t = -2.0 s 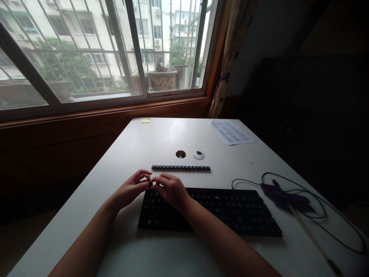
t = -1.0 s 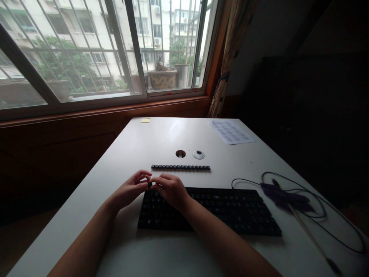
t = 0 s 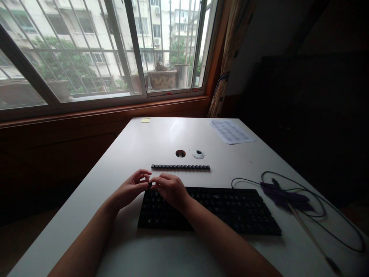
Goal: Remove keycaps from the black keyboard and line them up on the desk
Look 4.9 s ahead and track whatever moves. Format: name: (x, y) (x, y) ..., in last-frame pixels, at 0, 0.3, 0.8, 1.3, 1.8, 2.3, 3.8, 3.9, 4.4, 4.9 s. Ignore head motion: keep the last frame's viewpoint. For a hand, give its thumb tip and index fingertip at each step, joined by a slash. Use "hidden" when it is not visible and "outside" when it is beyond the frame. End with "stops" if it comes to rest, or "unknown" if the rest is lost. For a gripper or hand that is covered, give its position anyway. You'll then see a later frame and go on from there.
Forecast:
black keycap: (150, 185) (150, 185) (149, 185) (150, 185) (152, 180) (153, 178) (150, 177) (150, 177) (151, 173) (152, 170)

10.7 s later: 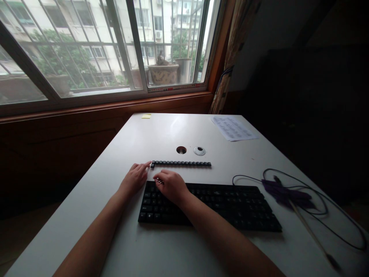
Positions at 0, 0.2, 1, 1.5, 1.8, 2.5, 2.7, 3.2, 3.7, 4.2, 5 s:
wire keycap puller: (159, 181) (159, 181) (160, 180) (170, 172) (167, 177) (164, 177) (165, 178) (163, 180) (161, 182) (157, 181) (160, 181)
left hand: (146, 173)/(152, 162) (146, 173)/(151, 162) (146, 173)/(151, 163) (146, 172)/(149, 169) (148, 176)/(150, 177) (149, 180)/(150, 182) stops
right hand: (157, 181)/(155, 180) (158, 180)/(155, 180) (157, 180)/(155, 179) (169, 166)/(164, 171) (172, 164)/(166, 172) (157, 175)/(160, 181) (156, 178)/(160, 182) (151, 185)/(156, 187) (149, 188)/(154, 187) (152, 184)/(154, 184) (156, 181)/(154, 185)

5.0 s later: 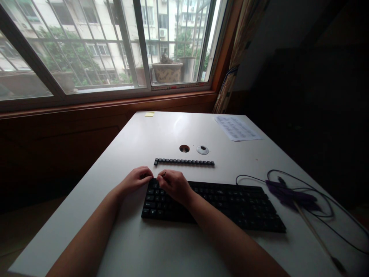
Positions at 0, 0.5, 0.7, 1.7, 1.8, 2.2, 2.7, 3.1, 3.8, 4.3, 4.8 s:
wire keycap puller: (164, 178) (166, 177) (165, 177) (163, 177) (163, 177) (153, 182) (158, 179) (161, 177) (167, 176) (170, 171) (169, 171)
right hand: (159, 178)/(158, 182) (161, 177)/(159, 184) (161, 177)/(160, 183) (159, 178)/(159, 184) (159, 178)/(159, 184) (150, 187)/(153, 185) (153, 183)/(155, 184) (155, 182)/(157, 184) (161, 178)/(162, 184) (165, 169)/(164, 175) (166, 166)/(164, 173)

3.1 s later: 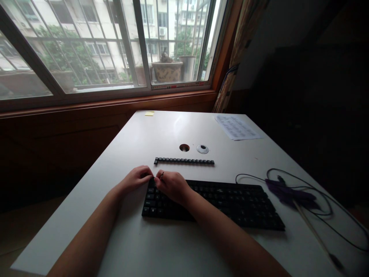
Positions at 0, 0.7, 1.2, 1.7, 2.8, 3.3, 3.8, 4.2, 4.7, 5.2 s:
wire keycap puller: (161, 176) (167, 175) (170, 170) (169, 170) (168, 170) (176, 169) (174, 168) (166, 171) (162, 175) (160, 178)
left hand: (152, 177)/(152, 179) (152, 177)/(152, 179) (154, 177)/(156, 174) (156, 178)/(157, 173) (154, 173)/(155, 169) (154, 173)/(155, 168) (155, 171)/(157, 168) (155, 172)/(157, 169) (154, 171)/(156, 168) (149, 165)/(151, 164)
right hand: (155, 180)/(157, 183) (161, 177)/(162, 183) (165, 167)/(164, 174) (166, 165)/(164, 172) (165, 168)/(162, 172) (171, 164)/(169, 170) (170, 164)/(167, 169) (164, 170)/(162, 172) (164, 175)/(159, 171) (161, 179)/(157, 171)

